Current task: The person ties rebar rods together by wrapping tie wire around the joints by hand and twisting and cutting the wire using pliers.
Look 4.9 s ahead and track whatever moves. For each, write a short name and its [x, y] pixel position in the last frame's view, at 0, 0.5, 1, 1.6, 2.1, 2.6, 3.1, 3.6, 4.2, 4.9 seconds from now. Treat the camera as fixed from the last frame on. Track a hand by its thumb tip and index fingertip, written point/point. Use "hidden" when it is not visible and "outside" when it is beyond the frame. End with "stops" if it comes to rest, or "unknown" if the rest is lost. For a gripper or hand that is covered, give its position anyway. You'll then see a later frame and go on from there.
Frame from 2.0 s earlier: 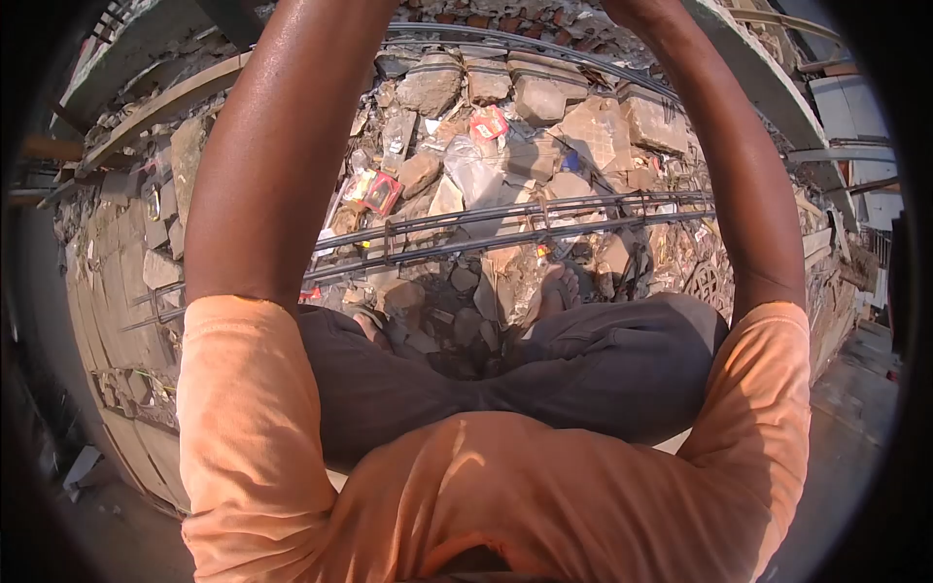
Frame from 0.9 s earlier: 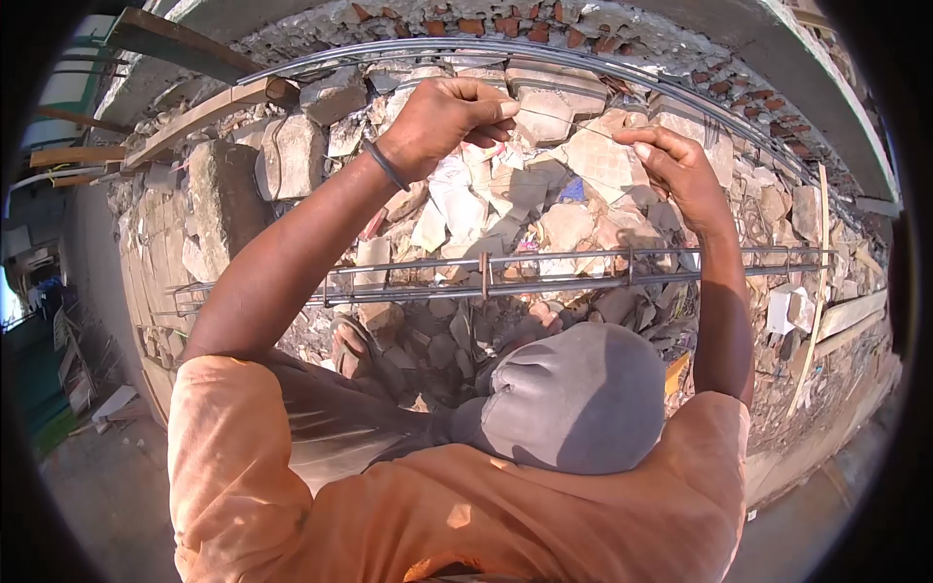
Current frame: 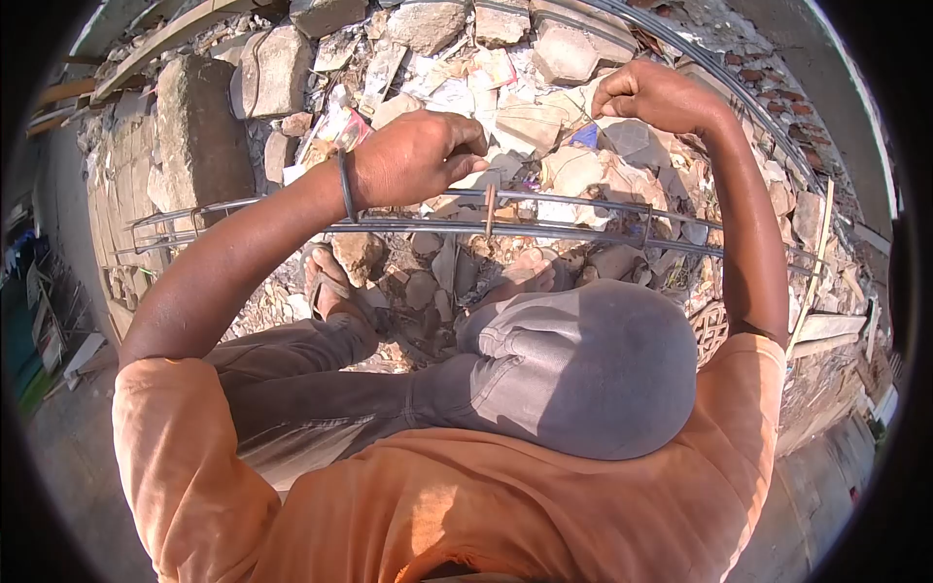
thin tie wire: [547, 138] [528, 169] [512, 169] [490, 158] [491, 177] [493, 185] [488, 178] [497, 181] [497, 187] [486, 188]
left hand: [475, 165]/[473, 153] [480, 216]/[492, 189] [480, 215]/[492, 204] [491, 156]/[478, 170] [476, 171]/[469, 178] [476, 187]/[473, 171] [470, 199]/[486, 161] [466, 210]/[486, 177] [456, 209]/[481, 207] [467, 197]/[478, 191]
right hand: [609, 113]/[602, 112] [570, 143]/[555, 149] [540, 146]/[524, 153] [510, 145]/[510, 151] [521, 181]/[512, 178] [507, 185]/[504, 179] [505, 186]/[505, 183] [509, 183]/[510, 183] [505, 173]/[513, 176] [514, 191]/[507, 183]

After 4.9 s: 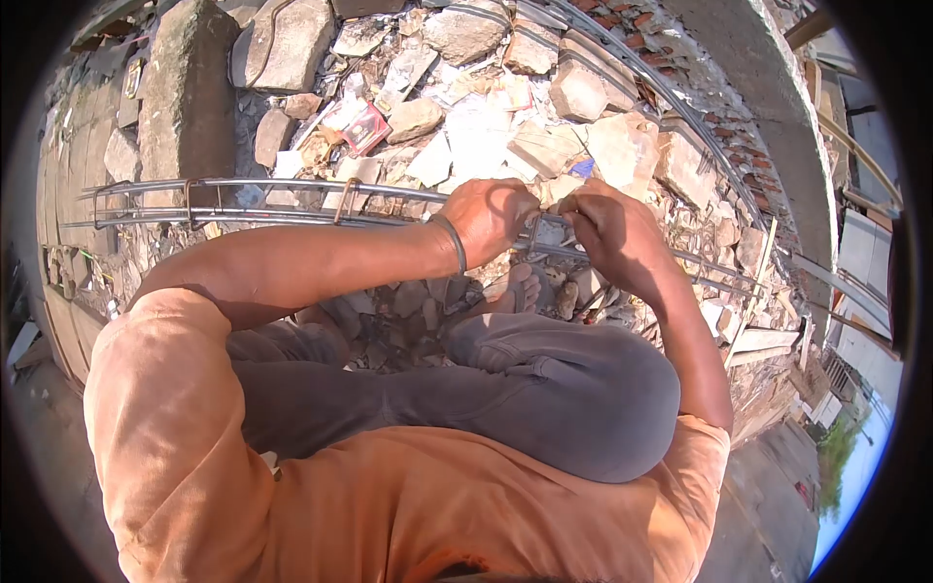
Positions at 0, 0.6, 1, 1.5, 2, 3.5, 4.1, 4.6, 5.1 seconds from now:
thin tie wire: [547, 210] [537, 206] [542, 190] [556, 220] [564, 224] hidden hidden hidden hidden
black pliers with red-banded handles: hidden hidden hidden hidden [594, 311] [591, 198] [631, 225] [620, 209] [616, 209]
left hand: [522, 214]/[529, 210] [528, 230]/[525, 220] [546, 227]/[528, 233] [541, 220]/[537, 212] [562, 228]/[548, 212] [577, 179]/[564, 171] [587, 216]/[595, 173] [635, 235]/[619, 164] [622, 221]/[629, 192]
right hand: [581, 218]/[573, 210] [557, 205]/[562, 196] [552, 183]/[555, 180] [586, 240]/[582, 238] [579, 332]/[603, 328] [676, 209]/[626, 168] [636, 242]/[654, 244] [663, 201]/[653, 167] [663, 205]/[649, 155]

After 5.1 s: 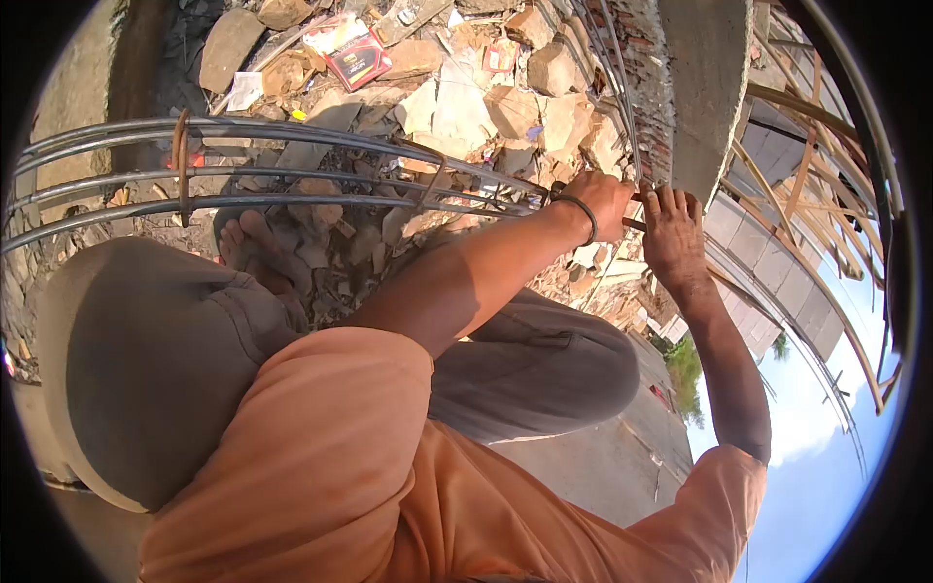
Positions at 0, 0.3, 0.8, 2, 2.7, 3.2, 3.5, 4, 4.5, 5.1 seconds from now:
black pliers with red-banded handles: [609, 208] [605, 224] [607, 207] [603, 199] [604, 204] [599, 191] [601, 196] [601, 186] [614, 191] [613, 195]
left hand: [612, 217]/[617, 197] [625, 234]/[633, 215] [604, 217]/[614, 198] [606, 213]/[605, 187] [610, 204]/[618, 181] [604, 188]/[607, 163] [604, 196]/[608, 180] [619, 184]/[618, 165] [619, 204]/[617, 171] [618, 203]/[622, 180]
right hand: [648, 220]/[648, 187] [622, 255]/[630, 254] [638, 227]/[644, 194] [632, 207]/[633, 188] [636, 221]/[642, 176] [619, 187]/[622, 177] [618, 212]/[622, 198] [628, 176]/[626, 162] [637, 192]/[645, 158] [641, 197]/[647, 163]

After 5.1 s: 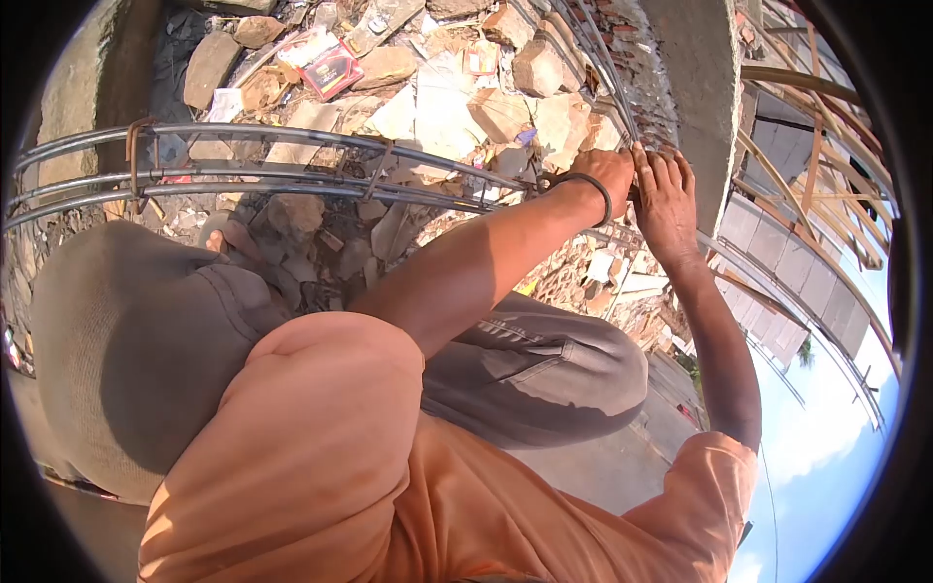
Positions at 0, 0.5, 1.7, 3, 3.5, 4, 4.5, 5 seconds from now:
black pliers with red-banded handles: [606, 185] [604, 189] [613, 187] [598, 126] [615, 146] [641, 154] [613, 147] [617, 144]
left hand: [614, 194]/[616, 169] [615, 202]/[612, 177] [600, 213]/[598, 183] [596, 159]/[580, 142] [614, 185]/[601, 182] [615, 182]/[590, 175] [606, 171]/[597, 143] [608, 162]/[606, 138]
right hand: [638, 184]/[638, 143] [628, 209]/[629, 184] [628, 205]/[632, 191] [618, 138]/[608, 102] [631, 153]/[627, 127] [690, 156]/[742, 144] [676, 119]/[661, 111] [689, 116]/[674, 115]

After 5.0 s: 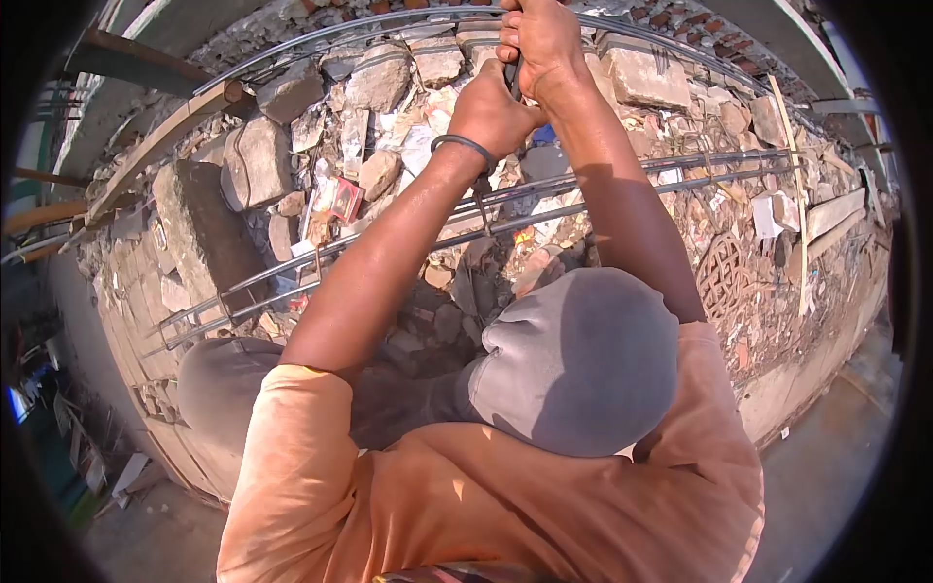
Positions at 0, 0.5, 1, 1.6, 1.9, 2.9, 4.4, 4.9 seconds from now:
black pliers with red-banded handles: [507, 85] [506, 95] [531, 79] [651, 122] [635, 201] hidden hidden hidden
left hand: [535, 105]/[514, 86] [541, 127]/[538, 111] [480, 89]/[486, 83] [565, 73]/[576, 92] [576, 101]/[587, 115] outside [123, 1]/outside outside
right hand: outside outside [604, 4]/outside [784, 150]/[779, 97] [705, 263]/[693, 230] [644, 307]/[636, 310] unknown

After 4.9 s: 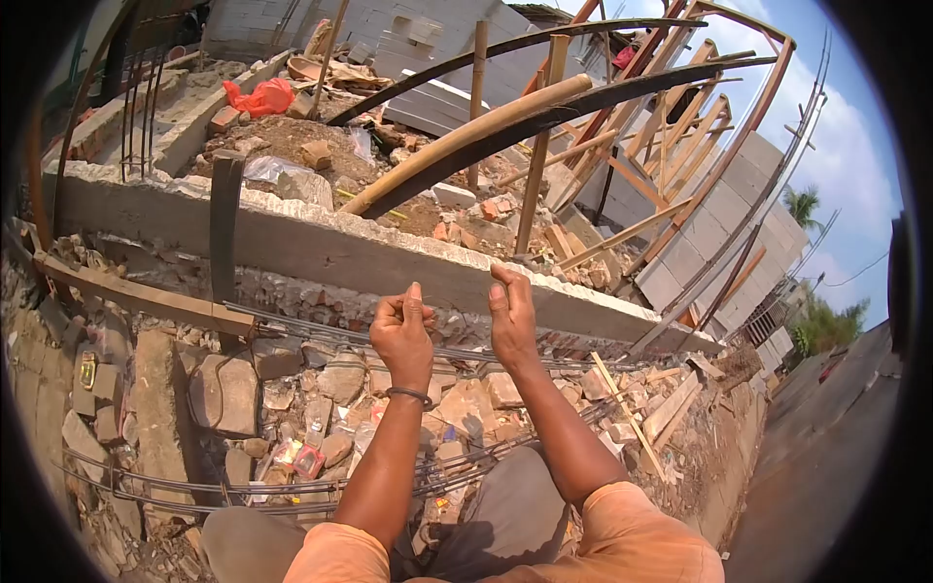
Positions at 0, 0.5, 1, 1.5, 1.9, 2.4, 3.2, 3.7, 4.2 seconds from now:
thin tie wire: [461, 297] [400, 306] [378, 365] [363, 409] [354, 436] [344, 458] [343, 476] [334, 478] [316, 467]
left hand: [413, 285]/[418, 302] [355, 272]/[370, 282] [305, 324]/[306, 330] [299, 380]/[288, 383] [347, 496]/[340, 481] [337, 511]/[331, 486] [338, 500]/[335, 470] [338, 491]/[337, 482] [319, 464]/[312, 473]
right hand: [492, 284]/[494, 268] [427, 312]/[419, 310] [368, 302]/[362, 305] [357, 389]/[353, 391] [371, 397]/[367, 400] [360, 434]/[357, 436] [351, 464]/[346, 471] [338, 478]/[337, 482] [327, 471]/[335, 470]

